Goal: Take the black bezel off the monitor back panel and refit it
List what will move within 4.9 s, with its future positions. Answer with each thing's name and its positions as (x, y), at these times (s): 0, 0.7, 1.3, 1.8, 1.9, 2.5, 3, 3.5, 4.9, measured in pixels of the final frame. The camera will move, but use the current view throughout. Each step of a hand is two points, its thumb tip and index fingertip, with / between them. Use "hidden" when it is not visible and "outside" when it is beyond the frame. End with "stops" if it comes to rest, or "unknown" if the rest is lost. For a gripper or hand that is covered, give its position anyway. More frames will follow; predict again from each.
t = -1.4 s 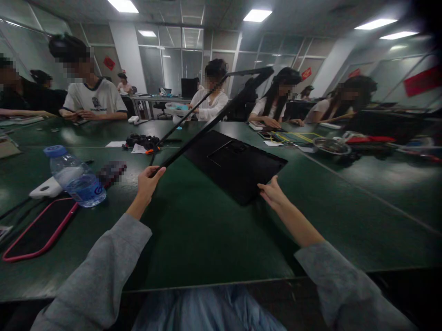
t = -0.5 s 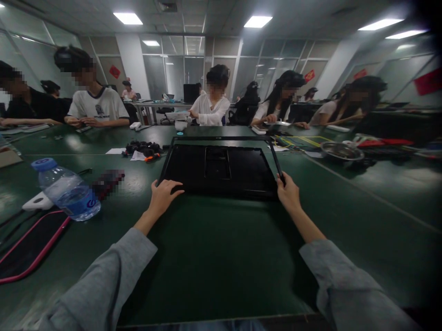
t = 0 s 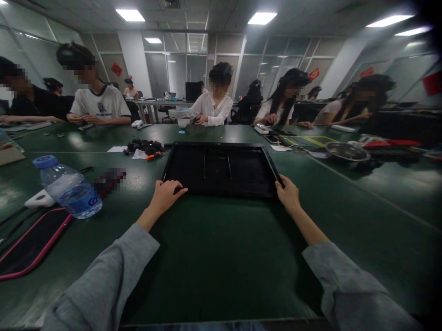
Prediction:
black monitor bezel frame: (222, 194) (214, 197) stops
black monitor back panel: (218, 170) (210, 173) stops
left hand: (186, 190)/(181, 189) (156, 181)/(154, 176) (156, 178)/(153, 179) (155, 178)/(153, 177) (154, 178)/(152, 177) (184, 188)/(183, 176) (191, 185)/(188, 167) (197, 192)/(197, 178) (193, 194)/(193, 181)
right hand: (276, 182)/(276, 175) (268, 181)/(267, 173) (266, 183)/(265, 173) (264, 181)/(264, 172) (265, 182)/(266, 172) (230, 187)/(228, 177) (225, 182)/(235, 162) (211, 190)/(212, 175) (227, 183)/(232, 166)

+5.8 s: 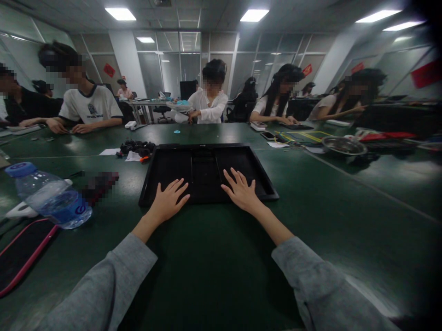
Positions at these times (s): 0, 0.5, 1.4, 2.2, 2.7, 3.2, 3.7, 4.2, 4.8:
black monitor bezel frame: (209, 200) (209, 200) (209, 199) (214, 207) (255, 194) (296, 181) (252, 178) (212, 194) (210, 189)
black monitor back panel: (205, 173) (205, 174) (204, 174) (213, 179) (271, 177) (349, 175) (340, 179) stops
left hand: (188, 196)/(190, 184) (188, 196)/(189, 184) (151, 182)/(149, 181) (142, 177)/(146, 182) (143, 178)/(147, 183) (144, 179)/(148, 184) (145, 177)/(146, 178) (151, 173)/(150, 172) (155, 179)/(148, 174)
right hand: (223, 186)/(223, 171) (223, 186)/(225, 174) (262, 178)/(264, 171) (272, 182)/(276, 170) unknown

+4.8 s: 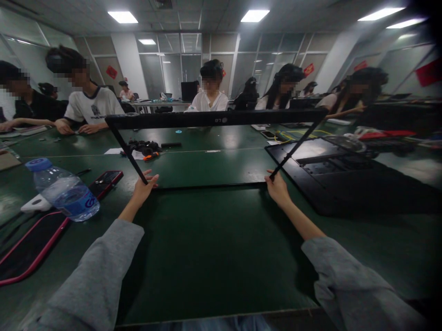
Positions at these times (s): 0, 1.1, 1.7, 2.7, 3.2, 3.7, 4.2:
black monitor bezel frame: (211, 186) (209, 196) stops
left hand: (158, 176)/(152, 171) (157, 183)/(152, 181) (156, 182)/(153, 178) stops

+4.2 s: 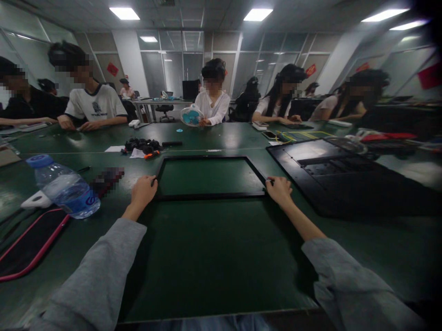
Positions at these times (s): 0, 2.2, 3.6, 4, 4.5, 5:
black monitor bezel frame: (211, 196) (224, 146) (213, 195) stops
black monitor back panel: (337, 174) (227, 172) (211, 170) stops
left hand: (156, 180)/(156, 177) (169, 182)/(165, 179) (173, 195)/(171, 192) (154, 181)/(151, 180) (154, 183)/(152, 182) (156, 185)/(153, 183)
right hand: (268, 182)/(269, 179) (263, 189)/(273, 172) (269, 180)/(270, 169) stops

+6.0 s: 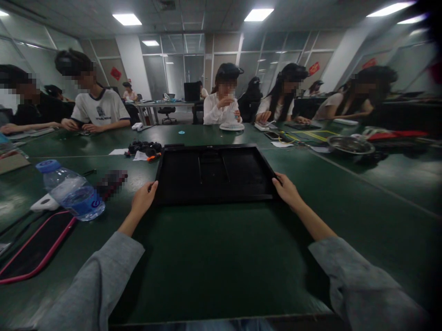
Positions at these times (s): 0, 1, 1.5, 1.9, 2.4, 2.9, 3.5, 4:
left hand: (156, 182)/(156, 185) (156, 183)/(155, 185) (156, 183)/(154, 185) (156, 183)/(155, 184) (158, 183)/(154, 178) (182, 193)/(182, 180) (181, 193)/(182, 183) (173, 185)/(174, 184)
right hand: (273, 180)/(272, 173) (272, 176)/(271, 171) (273, 177)/(272, 170) (273, 177)/(273, 171) (274, 177)/(275, 170) (251, 185)/(250, 170) (250, 187)/(246, 176) (269, 176)/(261, 171)

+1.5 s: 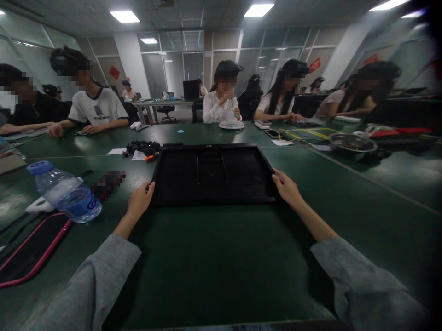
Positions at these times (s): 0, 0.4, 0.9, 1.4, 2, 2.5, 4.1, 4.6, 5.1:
black monitor bezel frame: (215, 200) (215, 201) (216, 201) (215, 201) (216, 201) (216, 201) hidden hidden (291, 182)
black monitor back panel: (212, 175) (212, 175) (212, 174) (212, 174) (212, 174) (212, 174) hidden hidden (346, 175)
left hand: (153, 184)/(152, 185) (153, 184)/(153, 184) (156, 184)/(152, 178) (180, 194)/(180, 180) (179, 194)/(180, 183) (171, 186)/(172, 185) (156, 185)/(149, 180) stops
right hand: (273, 176)/(272, 169) (273, 177)/(273, 170) (274, 176)/(275, 169) (250, 184)/(249, 169) (250, 186)/(245, 176) (269, 175)/(261, 171) unknown

